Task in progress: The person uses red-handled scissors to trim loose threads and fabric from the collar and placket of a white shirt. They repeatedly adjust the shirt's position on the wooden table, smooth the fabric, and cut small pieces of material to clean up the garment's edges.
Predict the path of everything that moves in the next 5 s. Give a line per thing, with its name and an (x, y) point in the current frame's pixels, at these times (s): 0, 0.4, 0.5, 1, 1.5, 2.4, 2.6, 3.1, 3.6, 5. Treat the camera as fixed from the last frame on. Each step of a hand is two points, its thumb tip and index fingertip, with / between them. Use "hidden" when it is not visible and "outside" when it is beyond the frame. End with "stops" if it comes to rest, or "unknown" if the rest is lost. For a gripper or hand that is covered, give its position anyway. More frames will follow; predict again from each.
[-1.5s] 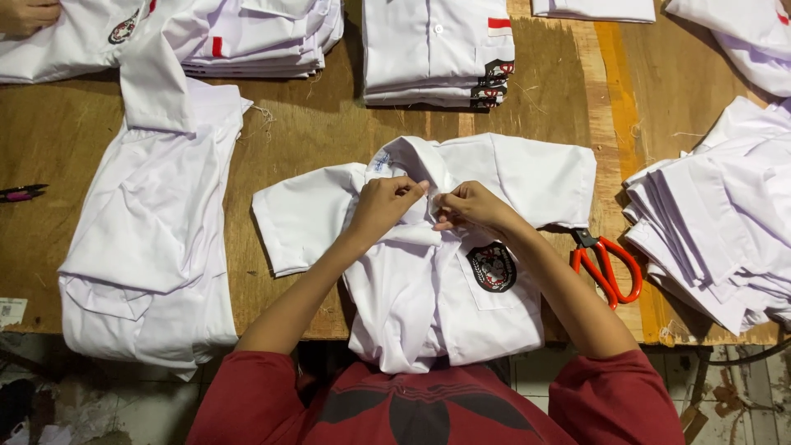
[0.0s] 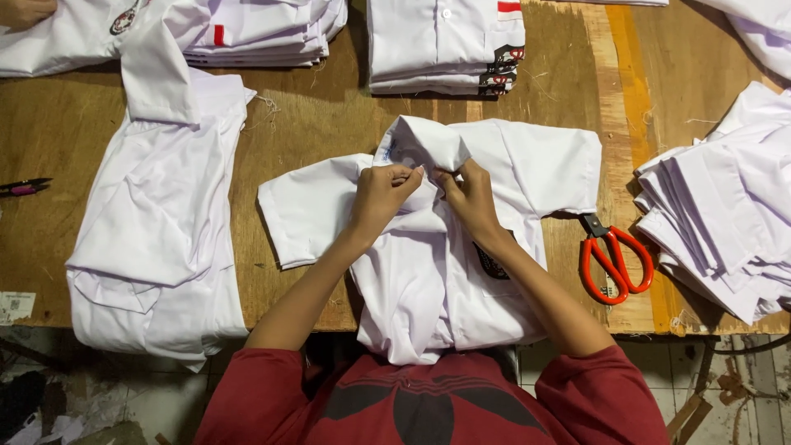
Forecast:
left hand: (421, 169)/(421, 177) (421, 171)/(419, 181) (420, 170)/(419, 182) (421, 168)/(411, 195) (425, 171)/(409, 200) (398, 142)/(401, 123) (399, 144)/(407, 129) (442, 190)/(438, 167) (438, 178)/(436, 177) (398, 146)/(381, 136)
right hand: (438, 173)/(439, 173) (432, 174)/(436, 182) (435, 178)/(440, 185) (430, 180)/(435, 189) (430, 189)/(438, 193) (454, 169)/(461, 177) (455, 172)/(463, 187) (452, 174)/(458, 184) (446, 182)/(453, 186) (444, 178)/(452, 183)

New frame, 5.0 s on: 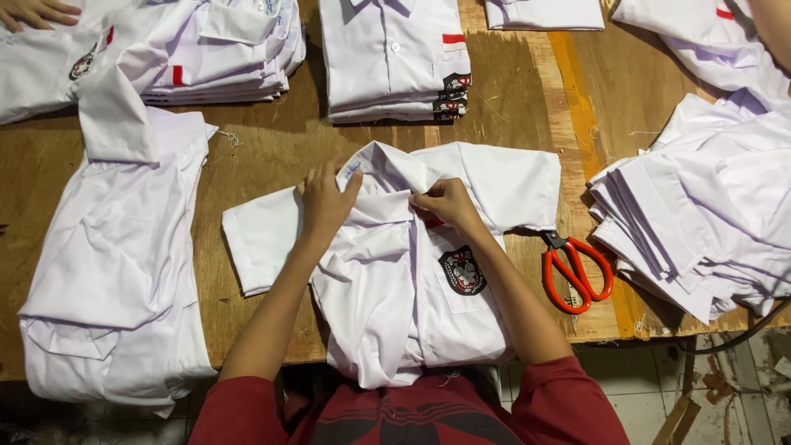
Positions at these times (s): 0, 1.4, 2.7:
left hand: (362, 172)/(345, 164) (352, 174)/(356, 170) (416, 212)/(407, 190)

